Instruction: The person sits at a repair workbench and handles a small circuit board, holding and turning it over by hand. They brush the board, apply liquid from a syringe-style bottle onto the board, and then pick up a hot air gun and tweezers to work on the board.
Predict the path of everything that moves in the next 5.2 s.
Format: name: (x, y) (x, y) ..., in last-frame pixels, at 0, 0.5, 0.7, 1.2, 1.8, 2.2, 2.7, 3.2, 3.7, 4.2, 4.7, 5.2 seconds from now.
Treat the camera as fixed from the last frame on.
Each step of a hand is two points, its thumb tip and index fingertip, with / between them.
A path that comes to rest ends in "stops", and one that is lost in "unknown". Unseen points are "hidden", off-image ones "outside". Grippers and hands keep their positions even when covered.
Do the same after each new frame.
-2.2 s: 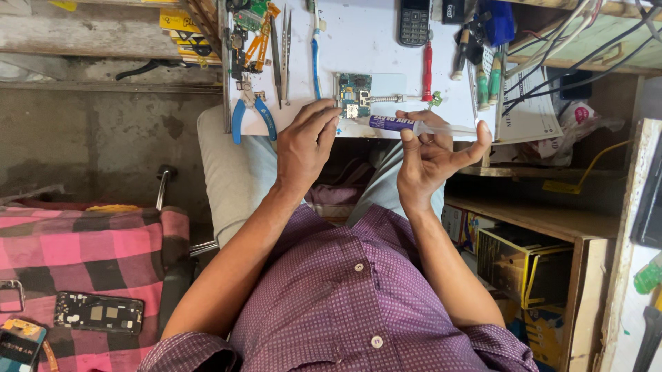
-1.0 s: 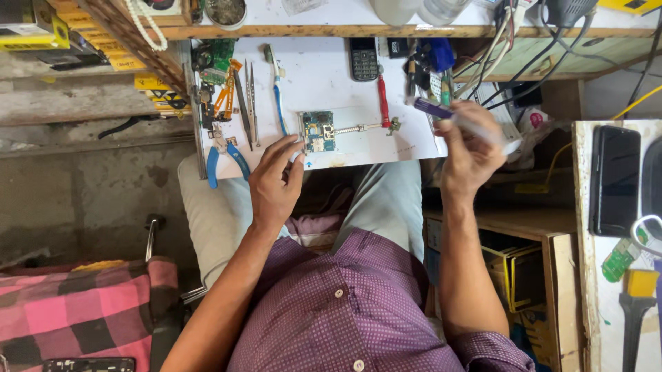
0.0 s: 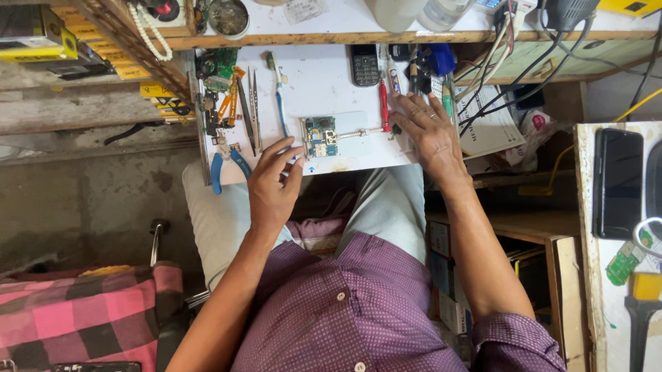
black and yellow hot air gun: hidden outside outside outside outside outside outside (560, 3) (589, 138) (468, 211) (424, 200) (450, 197)
left hand: (302, 162)/(300, 149) (275, 162)/(276, 151) (277, 175)/(273, 165) (296, 184)/(296, 173) (303, 189)/(303, 178) (303, 195)/(303, 184) (305, 202)/(304, 191) (307, 199)/(305, 189) (314, 196)/(312, 182) (346, 210)/(345, 203) (428, 220)/(417, 193) (453, 209)/(445, 191)
right hand: (410, 131)/(393, 115) (450, 130)/(453, 114) (540, 79)/(549, 73) (627, 2)/outside outside (647, 6)/outside outside outside (520, 188)/(542, 150) (420, 231)/(434, 207) (396, 221)/(416, 200) (402, 232)/(426, 187)

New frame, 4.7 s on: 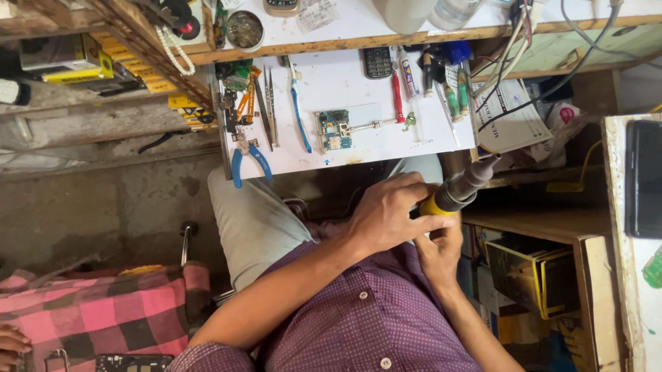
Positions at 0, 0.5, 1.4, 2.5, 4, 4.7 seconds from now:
black and yellow hot air gun: (443, 199) (468, 197) (373, 220) (330, 232) (461, 213) (459, 207)
left hand: (446, 220)/(435, 192) (471, 209)/(464, 190) (357, 221)/(362, 207) (318, 237)/(327, 222) (419, 207)/(429, 208) (294, 190)/(310, 152)
right hand: (415, 221)/(434, 199) (420, 233)/(445, 186) (363, 247)/(367, 200) (528, 165)/(530, 154) (440, 229)/(460, 192) (450, 219)/(445, 191)

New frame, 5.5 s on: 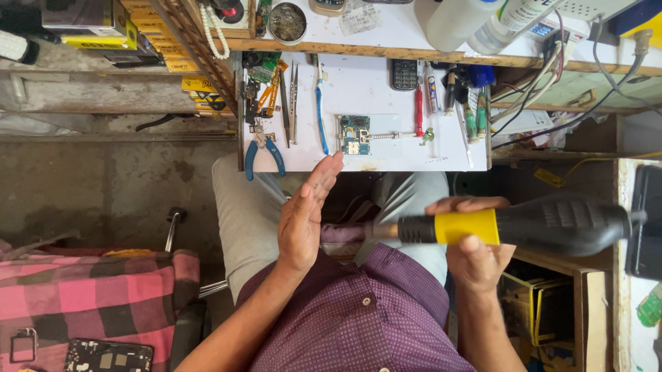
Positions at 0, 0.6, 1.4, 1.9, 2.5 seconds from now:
black and yellow hot air gun: (484, 227) (482, 226) (482, 221) (535, 230) (525, 228)
left hand: (305, 188)/(329, 158) (311, 189)/(334, 162) (318, 165)/(330, 166) (301, 107)/(282, 106) (295, 92)/(282, 93)
right hand: (468, 239)/(468, 207) (463, 238)/(466, 203) (462, 231)/(465, 203) (534, 243)/(540, 211) (510, 236)/(530, 210)

